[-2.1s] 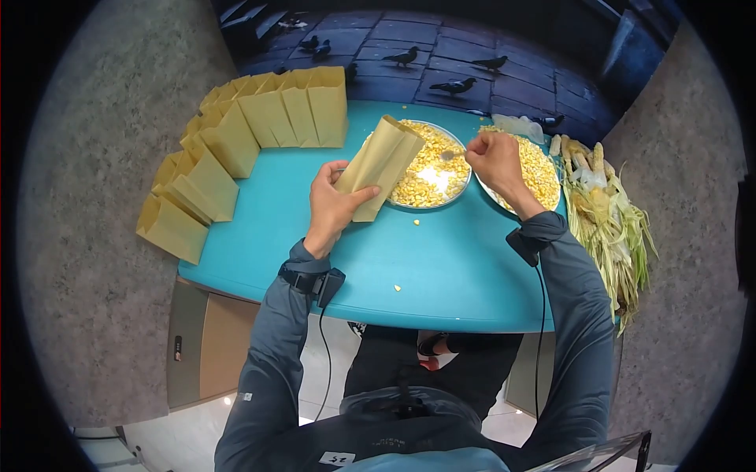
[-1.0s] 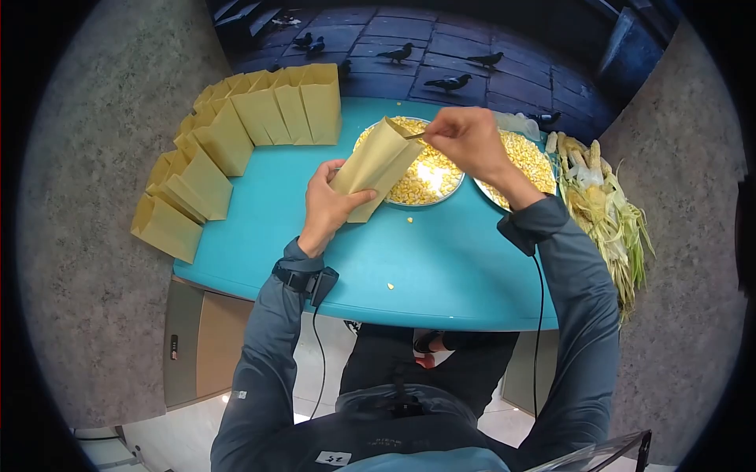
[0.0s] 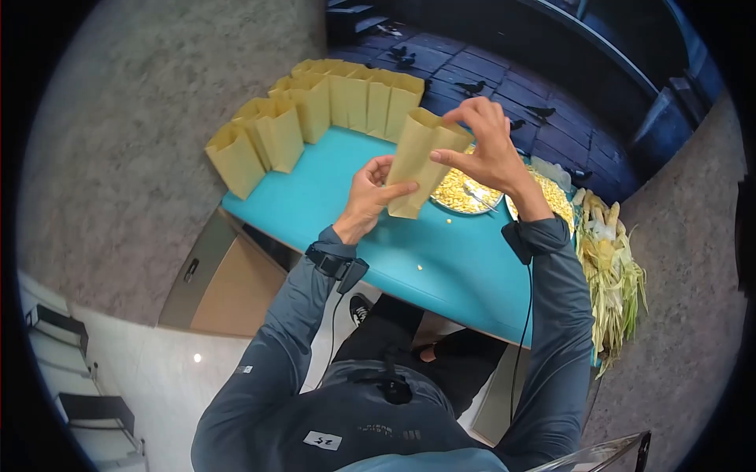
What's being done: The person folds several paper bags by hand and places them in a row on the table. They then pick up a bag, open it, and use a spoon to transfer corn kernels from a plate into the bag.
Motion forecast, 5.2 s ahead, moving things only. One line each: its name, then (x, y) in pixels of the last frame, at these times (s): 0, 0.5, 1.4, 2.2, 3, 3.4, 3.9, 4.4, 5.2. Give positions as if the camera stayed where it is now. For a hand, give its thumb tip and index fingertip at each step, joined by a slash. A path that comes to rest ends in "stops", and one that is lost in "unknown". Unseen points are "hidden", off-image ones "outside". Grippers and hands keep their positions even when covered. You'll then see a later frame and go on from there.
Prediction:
brown paper bag: (423, 163) (358, 175) (260, 174) (260, 164) stops
brown paper bag: (311, 107) (311, 107) (311, 107) (311, 107) (311, 107) (311, 107) (307, 113) (319, 116) (411, 174)
left hand: (415, 185)/(401, 160) (372, 233)/(336, 194) (325, 266)/(310, 255) (352, 296)/(339, 283) (351, 301)/(338, 289) (324, 298)/(313, 289) (350, 285)/(341, 262) (353, 223)/(339, 201) (418, 202)/(411, 157)
right hand: (442, 154)/(452, 118) (353, 157)/(354, 138) (242, 164)/(243, 153) (362, 285)/(373, 260) (385, 306)/(391, 296) (333, 226)/(338, 222) (306, 96)/(302, 86) (327, 103)/(325, 101) (506, 203)/(514, 200)

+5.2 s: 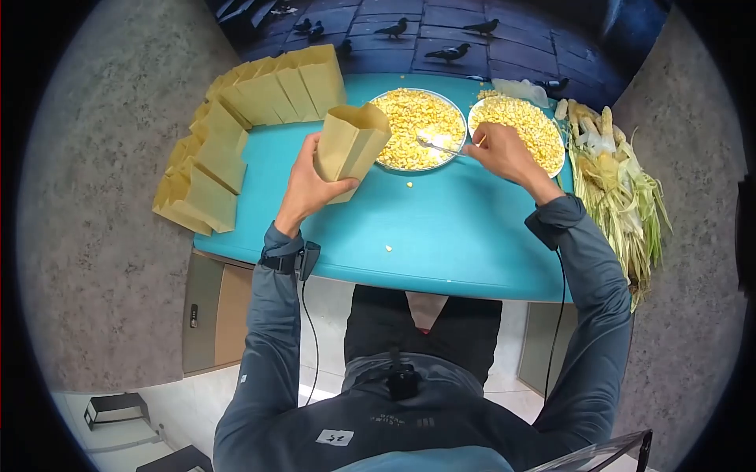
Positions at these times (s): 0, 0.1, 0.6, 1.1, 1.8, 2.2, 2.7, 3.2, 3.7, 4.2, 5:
brown paper bag: (350, 150) (351, 147) (318, 152) (324, 152) (336, 153) (335, 156) (336, 154) (364, 144) (347, 143) (345, 147) (365, 141)
small metal spoon: (438, 146) (437, 146) (437, 147) (440, 142) (448, 122) (451, 127) (434, 126) (403, 110) (466, 128) (428, 135) (405, 106)
left hand: (357, 182)/(334, 136) (357, 181)/(334, 135) (331, 180)/(305, 144) (333, 181)/(308, 145) (338, 186)/(313, 141) (335, 189)/(313, 141) (335, 185)/(315, 140) (363, 177)/(349, 133) (347, 178)/(328, 137) (343, 180)/(324, 140) (366, 168)/(345, 136)
right hand: (465, 145)/(476, 139) (463, 155)/(475, 147) (457, 148)/(468, 143) (457, 151)/(463, 151) (461, 121)/(460, 119) (464, 132)/(464, 131) (449, 126)/(452, 124) (417, 113)/(416, 111) (476, 124)/(478, 122) (433, 138)/(435, 138) (424, 115)/(423, 113)

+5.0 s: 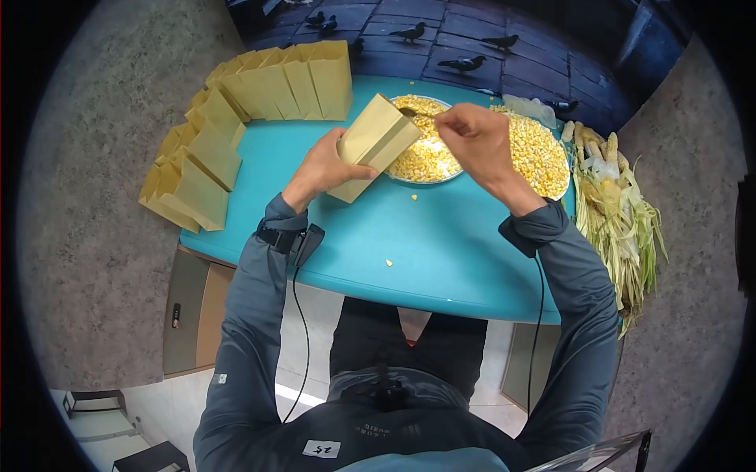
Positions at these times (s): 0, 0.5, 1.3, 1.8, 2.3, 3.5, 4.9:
brown paper bag: (372, 146) (349, 145) (374, 146) (360, 147) (356, 149) (344, 151) (344, 149)
small metal spoon: (421, 114) (446, 151) (424, 119) (442, 140) (435, 136) (428, 148) (426, 141)
left hand: (373, 176)/(352, 139) (351, 172)/(329, 141) (372, 175)/(351, 139) (361, 177)/(339, 144) (355, 181)/(334, 142) (349, 181)/(323, 142) (351, 177)/(326, 144)
right hand: (443, 126)/(441, 124) (459, 152)/(460, 152) (445, 122)/(446, 120) (458, 146)/(459, 144) (450, 137)/(452, 135) (439, 146)/(442, 146) (438, 140)/(442, 139)

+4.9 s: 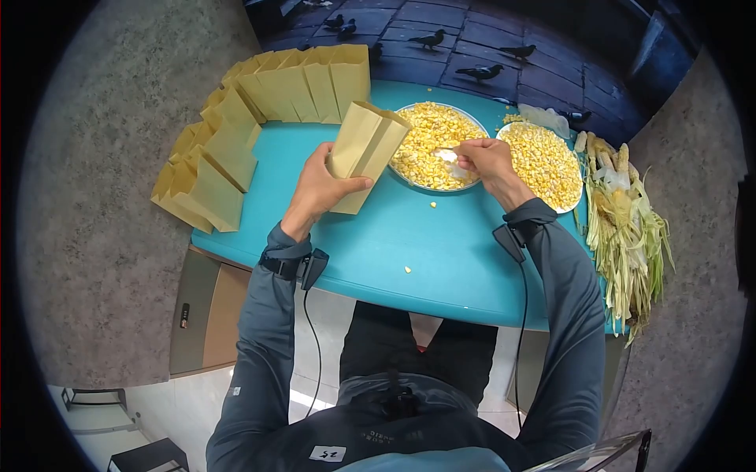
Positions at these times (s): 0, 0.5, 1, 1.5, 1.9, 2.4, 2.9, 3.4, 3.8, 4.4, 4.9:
brown paper bag: (365, 155) (394, 150) (377, 150) (365, 155) (394, 153) (379, 151) (369, 156) (399, 153) (382, 150) (374, 155) (401, 149)
small metal spoon: (445, 149) (451, 119) (469, 151) (446, 141) (453, 118) (474, 157) (450, 146) (451, 124) (471, 151) (450, 140) (445, 115)
left hand: (372, 183)/(347, 149) (398, 181)/(372, 145) (384, 178)/(357, 146) (370, 185)/(346, 150) (396, 184)/(372, 146) (385, 180)/(360, 148) (374, 188)/(347, 151) (397, 185)/(374, 147) (388, 182)/(362, 147) (379, 186)/(352, 149) (408, 181)/(380, 145)
right hand: (457, 149)/(460, 148) (470, 122)/(473, 120) (484, 145)/(485, 145) (459, 141)/(460, 140) (473, 122)/(475, 119) (486, 151)/(491, 152) (463, 147)/(465, 145) (471, 128)/(473, 126) (486, 148)/(487, 146) (463, 139)/(464, 138) (468, 125)/(468, 124)

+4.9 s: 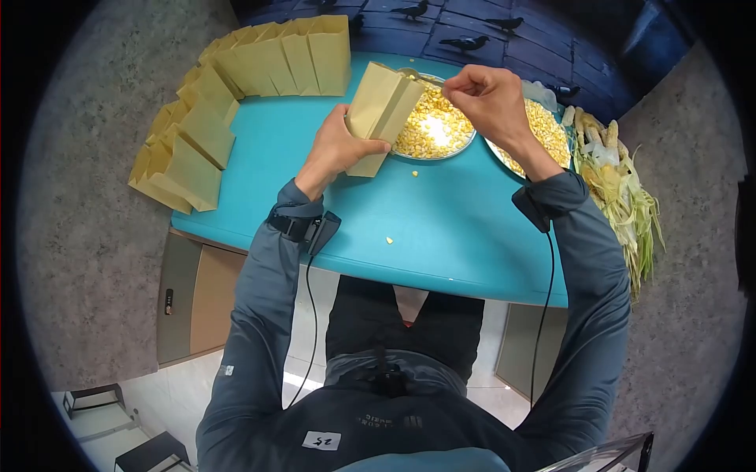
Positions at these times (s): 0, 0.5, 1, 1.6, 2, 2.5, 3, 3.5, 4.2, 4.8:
brown paper bag: (382, 117) (364, 120) (339, 127) (385, 121) (377, 123) (348, 121) (358, 123) (381, 120) (345, 132) (340, 133)
small metal spoon: (428, 80) (458, 122) (424, 114) (433, 87) (433, 79) (431, 115) (442, 96) (436, 84) (433, 136) (468, 142)
left hand: (388, 149)/(359, 114) (373, 147)/(344, 117) (346, 156)/(318, 121) (386, 152)/(361, 115) (377, 156)/(353, 117) (354, 152)/(328, 116) (360, 155)/(334, 117) (382, 149)/(355, 116) (356, 159)/(327, 131) (355, 160)/(325, 129)
right hand: (452, 90)/(451, 89) (474, 110)/(478, 112) (434, 113)/(436, 112) (452, 88)/(450, 85) (463, 92)/(463, 91) (443, 114)/(446, 114) (455, 99)/(457, 97) (461, 104)/(458, 103) (458, 148)/(457, 147) (482, 127)/(486, 131)

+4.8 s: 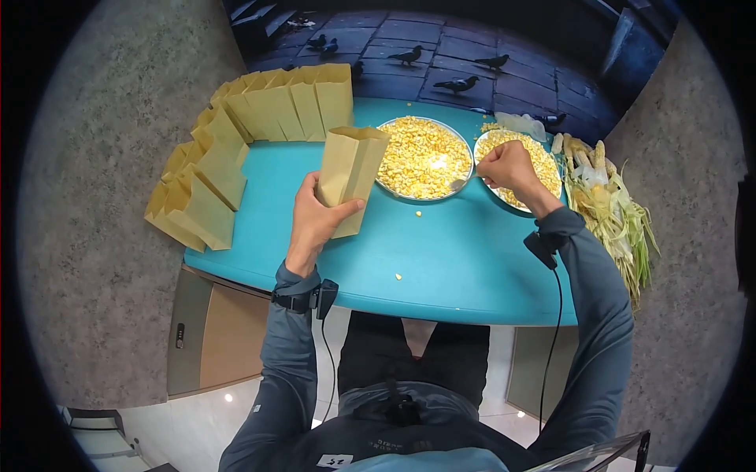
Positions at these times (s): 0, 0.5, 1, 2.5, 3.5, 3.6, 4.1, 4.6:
brown paper bag: (350, 178) (353, 180) (385, 167) (375, 167) (359, 172) (356, 173) (373, 167) (365, 168)
small metal spoon: (465, 181) (433, 162) (428, 136) (446, 127) (432, 156) (428, 157) (445, 126) (457, 159)
left hand: (364, 203)/(335, 175) (362, 209)/(332, 176) (386, 195)/(360, 163) (377, 195)/(349, 162) (364, 198)/(336, 171) (362, 200)/(334, 171) (375, 194)/(349, 164) (375, 193)/(346, 167)
right hand: (477, 165)/(481, 169) (447, 160)/(447, 160) (448, 133)/(447, 133) (463, 126)/(464, 125) (445, 155)/(447, 157) (440, 156)/(441, 157) (461, 125)/(460, 123) (471, 142)/(474, 142)

